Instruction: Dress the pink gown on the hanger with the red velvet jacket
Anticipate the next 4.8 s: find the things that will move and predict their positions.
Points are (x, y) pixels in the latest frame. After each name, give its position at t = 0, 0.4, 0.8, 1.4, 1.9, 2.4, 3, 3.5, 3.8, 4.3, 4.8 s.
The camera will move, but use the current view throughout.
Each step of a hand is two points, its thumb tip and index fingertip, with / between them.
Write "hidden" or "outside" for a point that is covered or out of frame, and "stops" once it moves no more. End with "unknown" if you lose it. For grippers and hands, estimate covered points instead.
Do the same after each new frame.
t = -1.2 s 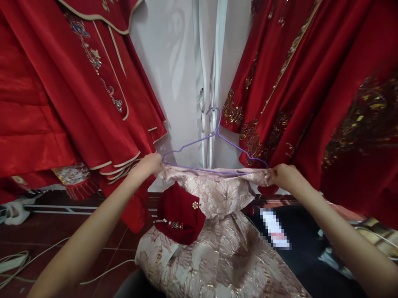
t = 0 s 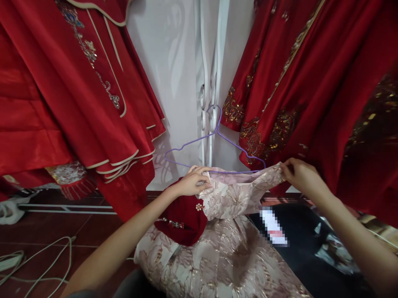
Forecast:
red velvet jacket: (183, 219) (183, 219) (183, 219) (183, 219) (183, 219) (183, 219) (183, 219) (183, 219) (183, 219) (207, 155) (212, 152)
left hand: (212, 188)/(209, 190) (212, 188)/(209, 190) (214, 188)/(211, 189) (215, 177)/(215, 181) (169, 159)/(168, 161) (167, 161)/(168, 160) (173, 154)/(174, 154) (178, 162)/(172, 164) (181, 184)/(177, 185) (195, 132)/(196, 132) (199, 131)/(200, 133)
right hand: (282, 167)/(284, 169) (282, 169)/(284, 172) (277, 158)/(274, 158) (253, 148)/(251, 148) (251, 150)/(249, 153) (251, 149)/(249, 152) (250, 150)/(248, 153) (247, 151)/(246, 155) (247, 150)/(246, 156) (245, 148)/(246, 159) (231, 135)/(221, 154)

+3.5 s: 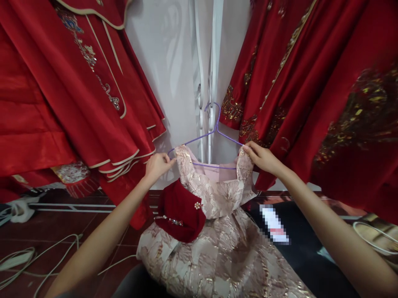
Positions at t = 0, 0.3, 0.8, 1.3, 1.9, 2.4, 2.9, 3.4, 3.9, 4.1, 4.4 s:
red velvet jacket: (180, 213) (178, 214) (196, 152) (204, 149) (204, 151) (207, 150) (213, 151) (212, 148) (215, 150) (215, 151) (217, 154)
left hand: (178, 160)/(171, 162) (180, 182)/(177, 183) (193, 130)/(194, 131) (197, 129)/(198, 131) (188, 137)/(192, 138) (192, 140)/(199, 138) (191, 138)/(193, 132) (176, 135)/(182, 133) (160, 142)/(162, 134) (164, 144)/(167, 136) (173, 147)/(175, 141)
right hand: (244, 148)/(245, 153) (244, 148)/(244, 153) (242, 145)/(245, 156) (228, 132)/(219, 152) (236, 140)/(233, 140) (228, 131)/(221, 150) (232, 144)/(224, 142) (239, 142)/(230, 132) (259, 139)/(263, 138) (262, 141)/(267, 141) (269, 142)/(261, 135)

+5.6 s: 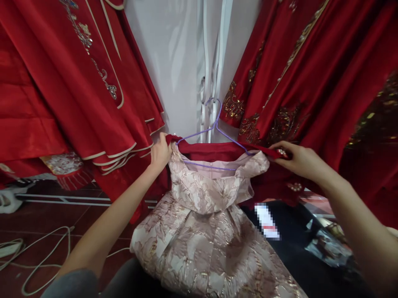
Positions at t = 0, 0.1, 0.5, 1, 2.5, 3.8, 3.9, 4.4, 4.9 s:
red velvet jacket: (215, 152) (215, 153) (209, 154) (208, 154) (208, 169) stops
left hand: (170, 142)/(166, 136) (169, 143)/(166, 137) (163, 152)/(157, 152) (183, 166)/(180, 163) (204, 170)/(203, 167) (211, 171)/(211, 172) (210, 171)/(211, 173) (212, 170)/(212, 171) (207, 169)/(215, 172)
right hand: (273, 159)/(270, 151) (266, 162)/(266, 156) (244, 158)/(252, 158) (216, 159)/(222, 163) (213, 172)/(212, 166) (214, 168)/(216, 163) (214, 169)/(215, 164) (214, 169)/(216, 161) (224, 186)/(227, 176)

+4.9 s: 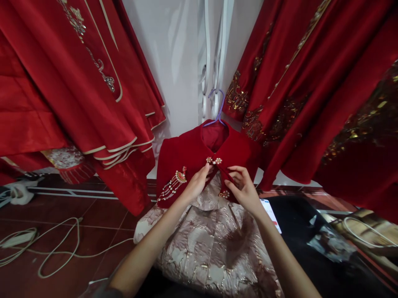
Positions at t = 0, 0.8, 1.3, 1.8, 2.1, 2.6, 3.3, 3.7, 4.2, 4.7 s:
left hand: (208, 164)/(217, 167) (211, 195)/(210, 188) (186, 176)/(181, 171) (186, 170)/(185, 171) (183, 167)/(183, 168) (187, 172)/(185, 169) (185, 171)/(185, 170) (180, 185)/(179, 179) (167, 181)/(170, 177) (176, 184)/(177, 185)
right hand: (225, 181)/(229, 171) (213, 192)/(216, 185) (211, 191)/(213, 186) (196, 173)/(196, 170) (187, 169)/(189, 167) (190, 168)/(191, 165) (196, 173)/(194, 170) (221, 185)/(221, 180) (219, 187)/(220, 184) (227, 189)/(224, 190)

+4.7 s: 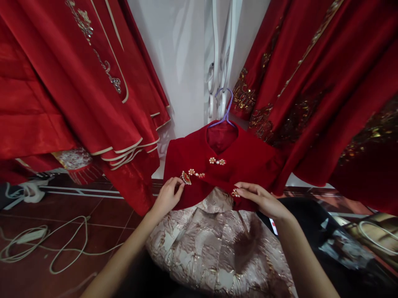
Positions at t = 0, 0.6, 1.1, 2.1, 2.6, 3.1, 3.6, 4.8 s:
left hand: (183, 185)/(183, 186) (191, 212)/(196, 212) (191, 202)/(186, 193) (200, 197)/(202, 191) (197, 197)/(201, 191) (200, 198)/(200, 196) (203, 200)/(203, 196) (199, 201)/(199, 198)
right hand: (236, 191)/(233, 191) (227, 186)/(224, 182) (225, 193)/(223, 186) (218, 192)/(221, 193) (210, 194)/(212, 191) (207, 196)/(208, 194) (207, 196)/(207, 193) (217, 193)/(216, 192)

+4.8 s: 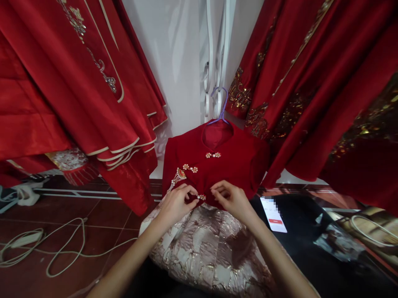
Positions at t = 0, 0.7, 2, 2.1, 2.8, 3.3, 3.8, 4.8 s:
pink brocade gown: (211, 244) (211, 244) (211, 244) (211, 244) (211, 244) (211, 244) (215, 221) (213, 225)
red velvet jacket: (214, 166) (215, 166) (217, 169) (217, 169) (215, 168) (218, 143) (219, 156) (219, 156)
left hand: (196, 200)/(197, 196) (201, 196)/(198, 194) (216, 158)/(216, 156) (217, 158)/(216, 157) (193, 150)/(201, 132) (173, 134)/(174, 129) (165, 158)/(167, 151) (168, 160)/(168, 163)
right hand: (214, 191)/(213, 190) (205, 198)/(207, 196) (229, 215)/(226, 211) (228, 213)/(225, 209) (212, 152)/(225, 142) (251, 149)/(256, 139) (252, 158)/(255, 160) (277, 166)/(277, 167)

